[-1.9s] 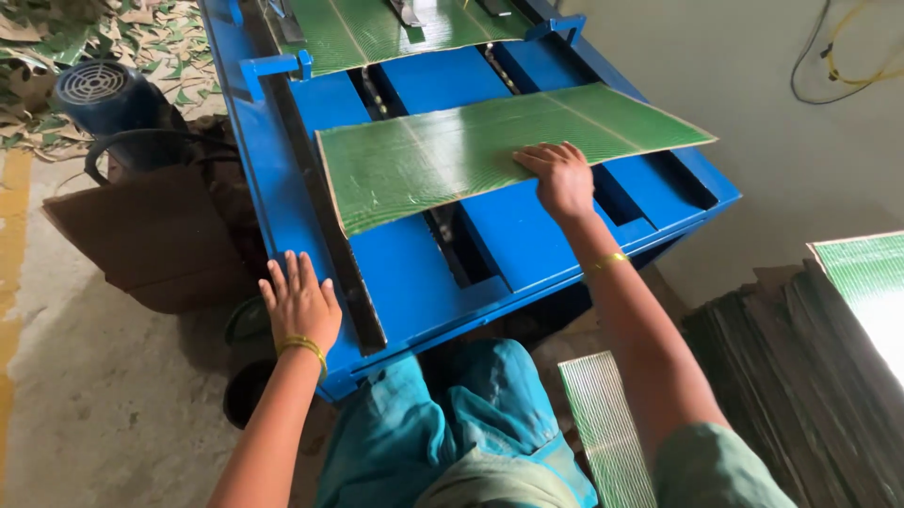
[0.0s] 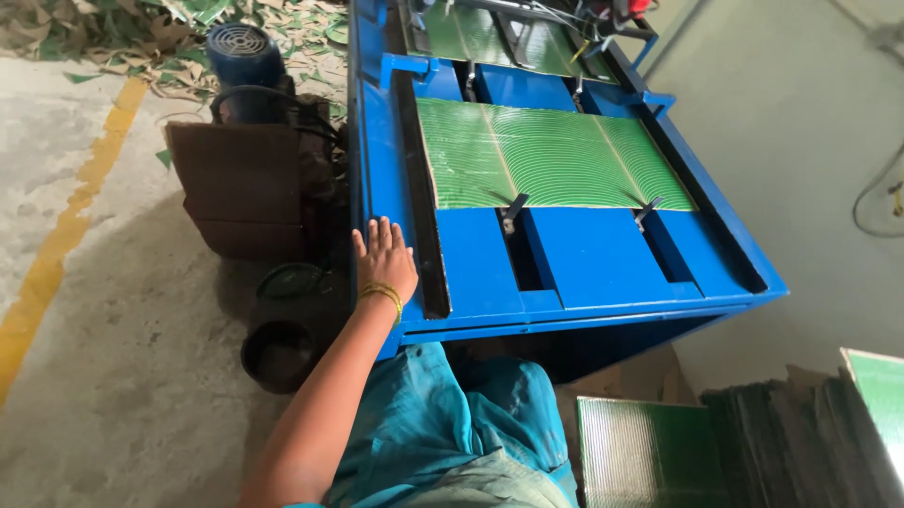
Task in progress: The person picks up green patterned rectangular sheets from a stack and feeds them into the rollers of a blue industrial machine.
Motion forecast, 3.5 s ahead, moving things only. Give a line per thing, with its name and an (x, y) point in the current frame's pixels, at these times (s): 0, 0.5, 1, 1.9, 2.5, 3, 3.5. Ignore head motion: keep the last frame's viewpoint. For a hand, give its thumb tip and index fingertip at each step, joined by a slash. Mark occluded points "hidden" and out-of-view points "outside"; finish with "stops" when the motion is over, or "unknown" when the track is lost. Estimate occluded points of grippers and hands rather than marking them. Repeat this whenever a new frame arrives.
green leaf-patterned sheet: hidden hidden (672, 272) (503, 337) (522, 345) (571, 200) (533, 144)
left hand: (408, 248)/(393, 222) (409, 255)/(395, 231) (382, 259)/(391, 240) (318, 277)/(342, 273) (367, 265)/(367, 259) (405, 233)/(400, 218) (398, 245)/(391, 221)

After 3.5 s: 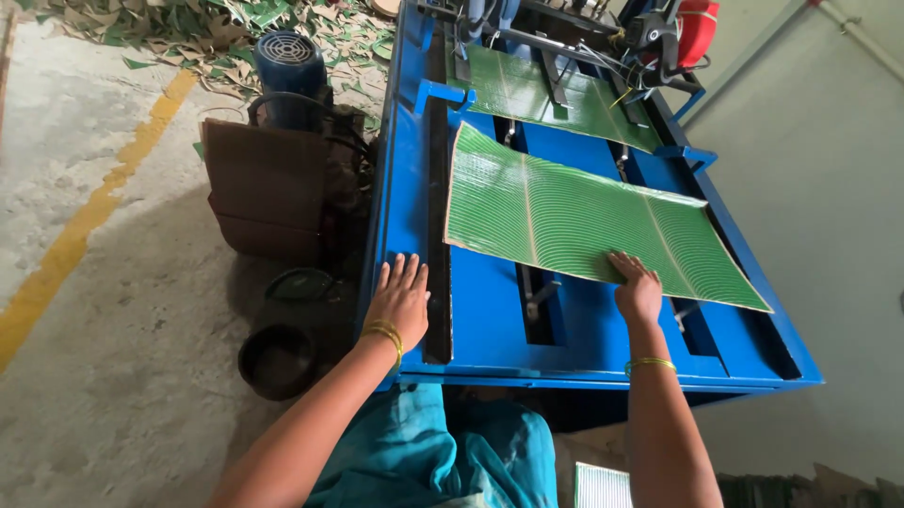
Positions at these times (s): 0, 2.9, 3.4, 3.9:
green leaf-patterned sheet: (593, 223) (537, 127) stops
left hand: (427, 292)/(423, 265) (446, 301)/(442, 274) (450, 301)/(447, 275) (437, 296)/(442, 272)

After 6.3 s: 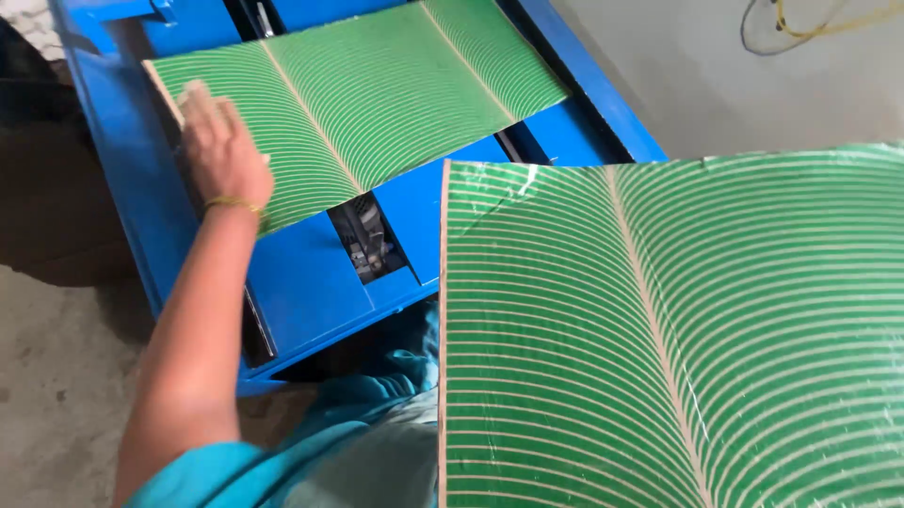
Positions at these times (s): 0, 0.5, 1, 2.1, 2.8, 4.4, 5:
green leaf-patterned sheet: (374, 106) (416, 138) (357, 3) (357, 3) (357, 3) (357, 3) hidden
green leaf-patterned sheet: hidden hidden (639, 310) (390, 318) (397, 301) (601, 39) (423, 126)
left hand: (266, 152)/(219, 99) (358, 207)/(350, 165) (371, 173)/(382, 175) (201, 261)/(193, 238) (237, 273)/(220, 260) (378, 180)/(348, 116) (364, 224)/(347, 181)

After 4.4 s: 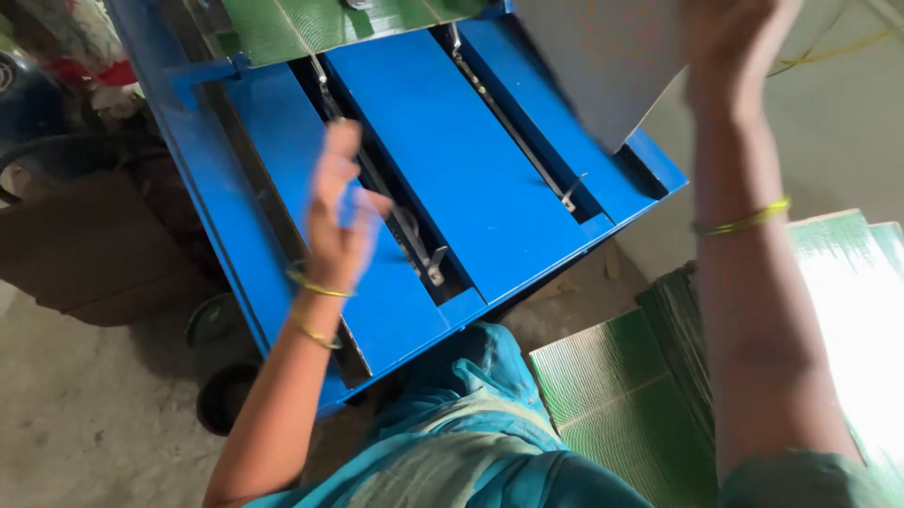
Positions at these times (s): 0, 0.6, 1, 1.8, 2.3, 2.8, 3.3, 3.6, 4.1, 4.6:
green leaf-patterned sheet: (607, 56) (440, 151) (438, 169) (335, 33) stops
green leaf-patterned sheet: (855, 325) (855, 325) (855, 325) (876, 383) (799, 293) (366, 360) (364, 322) (431, 309) (537, 293) (460, 146)
left hand: (400, 208)/(366, 146) (370, 243)/(351, 200) (385, 289)/(353, 239) (326, 300)/(315, 274) (353, 291)/(352, 259) (120, 391)/(143, 335) (179, 395)/(173, 371) (228, 351)/(228, 332) (318, 319)/(326, 291) (222, 329)/(227, 308)
right hand: outside (532, 220)/(490, 197) (498, 256)/(503, 218) (821, 442)/(836, 452) (815, 392)/(807, 372) (474, 396)/(435, 381) (457, 363)/(418, 340) (510, 368)/(476, 344) (598, 345)/(571, 324) (536, 177)/(511, 162)

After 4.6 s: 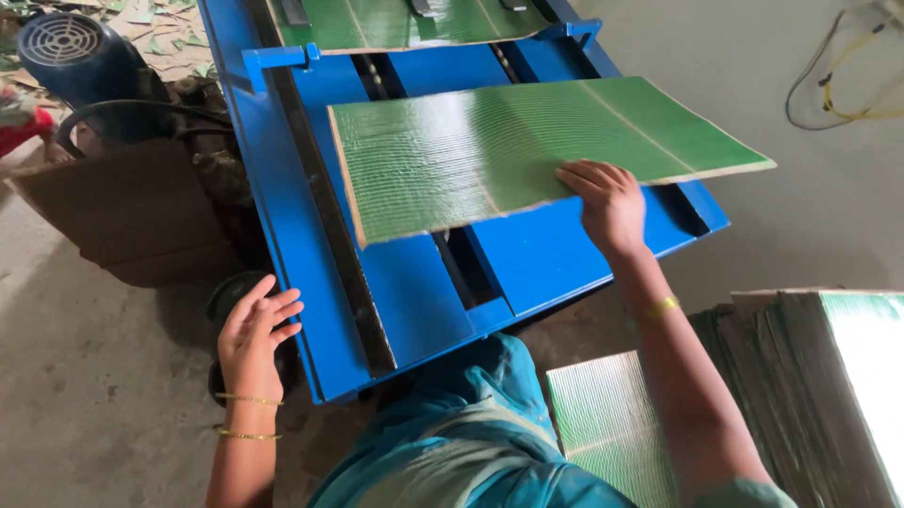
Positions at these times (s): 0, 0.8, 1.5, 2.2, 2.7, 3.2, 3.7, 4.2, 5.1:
green leaf-patterned sheet: (523, 148) (414, 22) stops
green leaf-patterned sheet: (872, 367) (872, 367) outside outside (538, 268) (394, 327) (422, 301) (545, 316) (621, 256)
left hand: (267, 299)/(271, 280) (286, 292)/(275, 268) (305, 257)/(300, 237) (328, 272)/(321, 246) (290, 274)/(314, 255) (153, 359)/(185, 346) (235, 338)/(244, 326) (316, 277)/(342, 263) (323, 240)/(313, 213)
right hand: (584, 189)/(562, 171) (555, 283)/(537, 262) (841, 487)/(874, 495) (880, 489)/(891, 491) (607, 354)/(602, 331) (481, 385)/(444, 361) (491, 362)/(456, 334) (597, 377)/(569, 340) (698, 308)/(681, 284)

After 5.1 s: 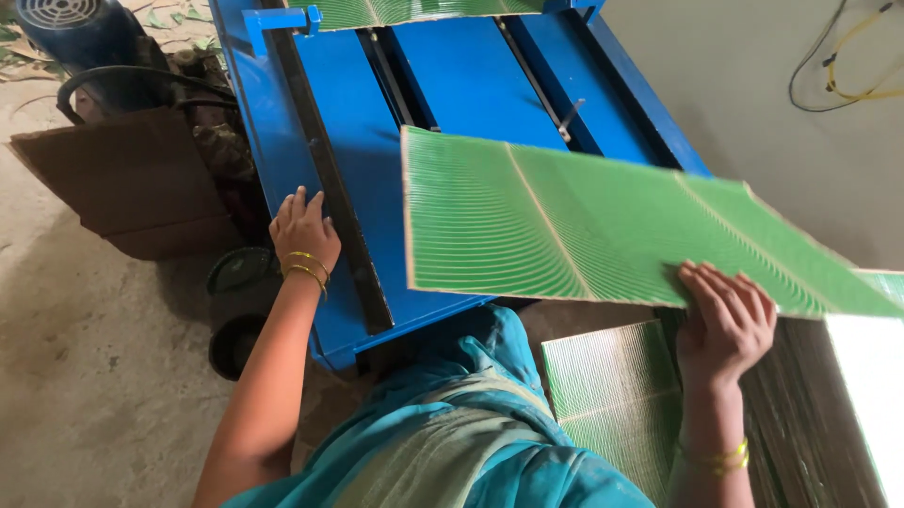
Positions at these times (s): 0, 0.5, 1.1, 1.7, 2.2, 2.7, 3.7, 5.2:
green leaf-patterned sheet: (621, 233) (495, 116) (514, 136) stops
green leaf-patterned sheet: (873, 381) (873, 381) (873, 381) (873, 381) outside outside (854, 365) (585, 215)
left hand: (326, 219)/(317, 192) (321, 221)/(299, 188) (318, 220)/(299, 186) (277, 226)/(268, 212) (272, 220)/(263, 207) (284, 227)/(278, 207) (329, 223)/(320, 197) (332, 222)/(329, 199)
right hand: (698, 293)/(682, 269) (545, 170)/(522, 153) (556, 252)/(535, 230) (828, 432)/(882, 433) (861, 463)/(864, 454) (832, 449)/outside (799, 365)/(800, 355) (650, 278)/(640, 249)

